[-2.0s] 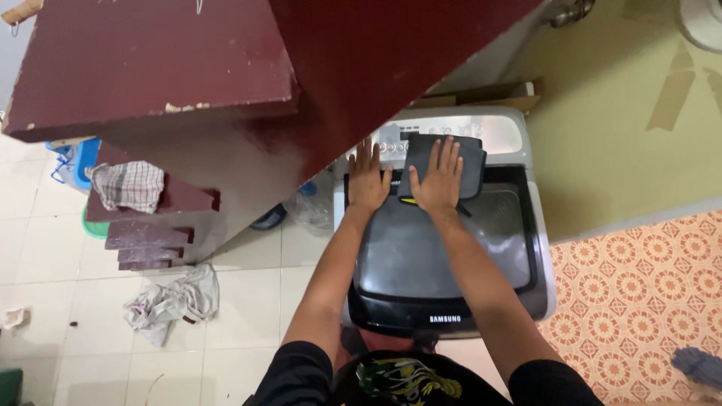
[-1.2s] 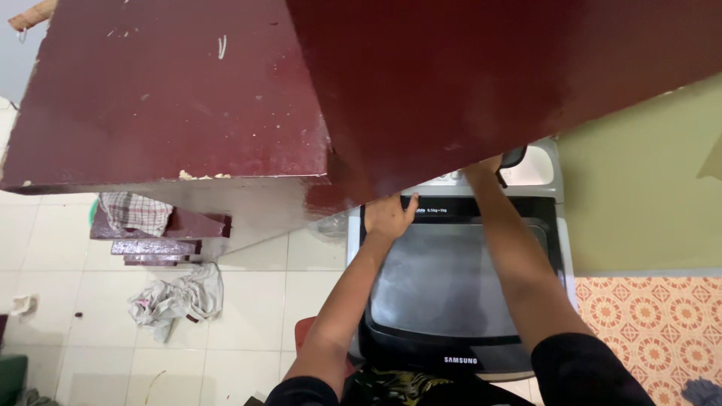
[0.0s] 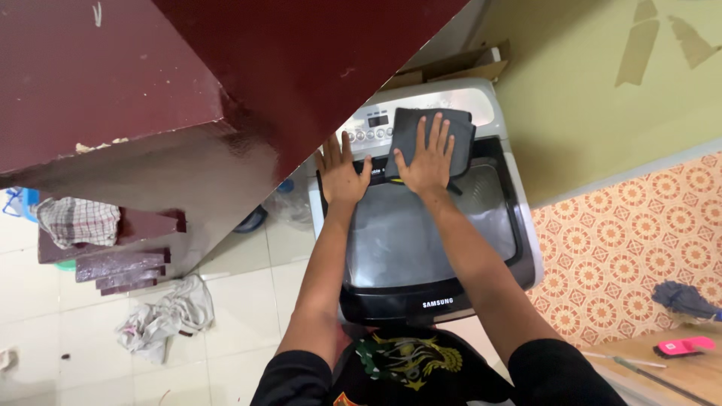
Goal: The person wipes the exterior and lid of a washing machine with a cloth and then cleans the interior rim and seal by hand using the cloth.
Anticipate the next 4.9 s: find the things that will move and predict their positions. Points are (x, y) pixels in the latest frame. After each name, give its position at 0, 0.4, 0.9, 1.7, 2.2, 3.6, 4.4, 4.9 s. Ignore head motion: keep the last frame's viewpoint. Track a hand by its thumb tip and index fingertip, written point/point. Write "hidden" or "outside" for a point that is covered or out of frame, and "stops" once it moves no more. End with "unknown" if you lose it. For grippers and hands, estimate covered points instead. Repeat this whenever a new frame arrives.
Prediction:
dark grey cloth with yellow underside: (431, 143) (436, 123) (441, 112) (471, 98) (446, 101) (484, 132) (483, 104) (494, 191)
left hand: (368, 156)/(342, 132) (369, 155)/(343, 132) (370, 155)/(346, 139) (368, 155)/(351, 160) (369, 155)/(344, 138) (417, 160)/(412, 135) (417, 157)/(412, 131) (412, 157)/(406, 133)
right hand: (397, 150)/(426, 117) (401, 130)/(434, 97) (403, 116)/(435, 84) (408, 83)/(433, 58) (415, 107)/(442, 72) (445, 131)/(489, 108) (469, 99)/(500, 97) (460, 186)/(501, 169)

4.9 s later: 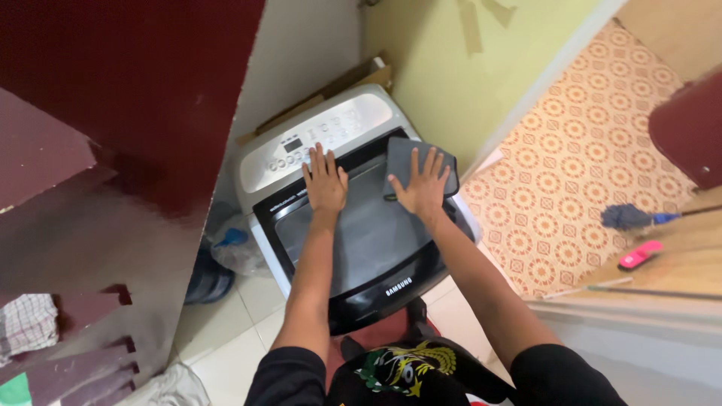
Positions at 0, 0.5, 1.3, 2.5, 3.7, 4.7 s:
dark grey cloth with yellow underside: (421, 169) (420, 198) (411, 147) (447, 221) (439, 177) (433, 239)
left hand: (341, 169)/(328, 151) (363, 178)/(352, 159) (376, 185)/(355, 167) (416, 211)/(407, 188) (414, 209)/(405, 189) (394, 206)/(391, 188)
right hand: (391, 177)/(418, 149) (385, 204)/(417, 175) (396, 143)/(423, 140) (420, 223)/(451, 206) (437, 169)/(447, 177) (404, 243)/(422, 216)

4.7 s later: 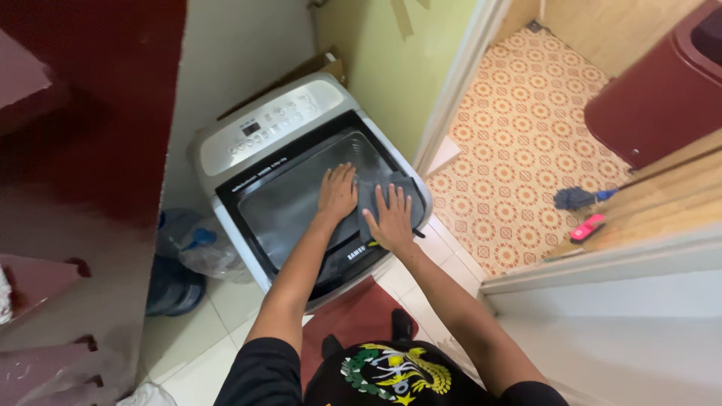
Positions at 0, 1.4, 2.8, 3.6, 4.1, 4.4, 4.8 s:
dark grey cloth with yellow underside: (390, 205) (368, 127) (368, 183) (328, 138) (325, 181) (322, 210) (321, 218)
left hand: (355, 182)/(351, 167) (347, 179)/(332, 165) (366, 182)/(346, 161) (354, 136)/(337, 119) (352, 173)/(330, 157) (349, 197)/(323, 184) (346, 205)/(319, 192)
right hand: (363, 211)/(379, 185) (339, 131)/(361, 106) (369, 175)/(382, 159) (354, 184)/(375, 160) (363, 186)/(380, 158) (358, 193)/(366, 164) (347, 185)/(353, 162)

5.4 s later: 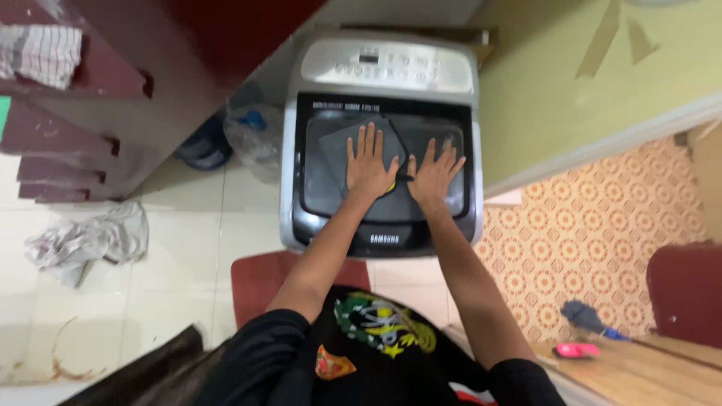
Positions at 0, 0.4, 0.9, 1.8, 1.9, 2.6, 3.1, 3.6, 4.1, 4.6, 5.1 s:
dark grey cloth with yellow underside: (362, 156) (366, 103) (372, 86) (326, 165) (322, 170) (309, 143) (292, 82) (292, 62) (284, 136) (283, 161) (288, 104)
left hand: (396, 160)/(377, 132) (401, 103)/(375, 72) (409, 91)/(382, 56) (364, 162)/(332, 137) (362, 166)/(328, 142) (347, 129)/(305, 112) (325, 50)/(287, 50) (317, 42)/(279, 30) (305, 115)/(263, 113) (301, 133)/(274, 140) (298, 76)/(275, 78)
right hand: (412, 159)/(434, 143) (408, 148)/(433, 127) (408, 144)/(432, 122) (392, 146)/(395, 128) (388, 145)/(390, 126) (370, 127)/(389, 97) (363, 128)/(382, 98) (360, 122)/(379, 93) (367, 126)/(385, 94) (376, 123)/(395, 94) (376, 117)/(392, 87)

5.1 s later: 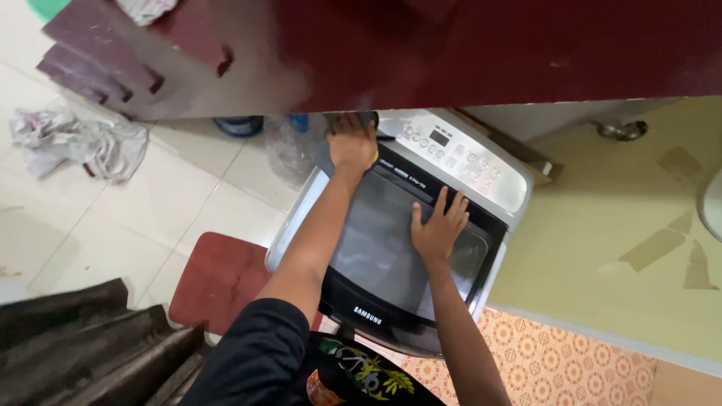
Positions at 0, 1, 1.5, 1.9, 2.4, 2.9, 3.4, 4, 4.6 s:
dark grey cloth with yellow underside: (346, 142) (317, 183) (303, 252) (326, 261) (365, 237) (386, 219) (333, 274) (375, 271) (366, 267)
left hand: (371, 125)/(350, 113) (347, 175)/(316, 151) (334, 267)/(319, 236) (349, 293)/(354, 258) (392, 269)/(396, 225) (414, 248)/(415, 208) (362, 299)/(359, 264) (385, 315)/(401, 273) (342, 300)/(353, 254)
right hand: (418, 205)/(447, 189) (412, 200)/(444, 184) (425, 204)/(443, 194) (433, 212)/(455, 198) (432, 217)/(453, 203) (435, 214)/(456, 201) (422, 233)/(439, 223) (388, 259)/(401, 245) (346, 263)/(370, 247)

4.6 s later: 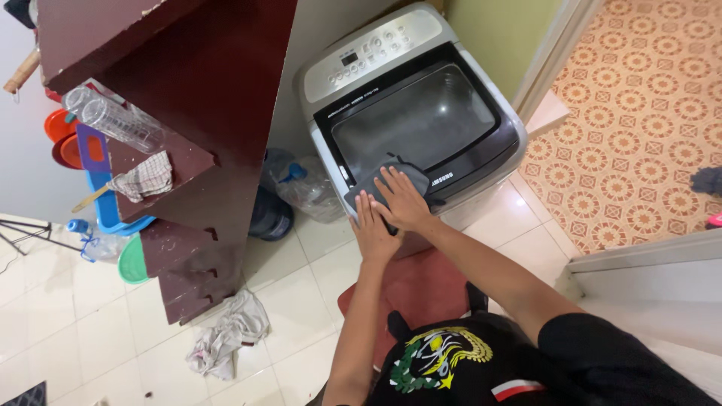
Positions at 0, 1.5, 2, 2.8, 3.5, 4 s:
dark grey cloth with yellow underside: (389, 192) (479, 124) (480, 106) (480, 163) (451, 185) (434, 135)
black-framed glass washing machine lid: (414, 127) (414, 127) (414, 127) (414, 127) (414, 127) (418, 106)
left hand: (403, 226)/(369, 195) (440, 171)/(418, 152) (441, 171)/(419, 151) (431, 213)/(424, 189) (391, 223)/(402, 199) (385, 187)/(386, 156)
right hand: (375, 205)/(377, 180) (473, 105)/(494, 110) (482, 85)/(495, 100) (456, 172)/(483, 149) (434, 195)/(444, 170) (422, 151)/(430, 128)

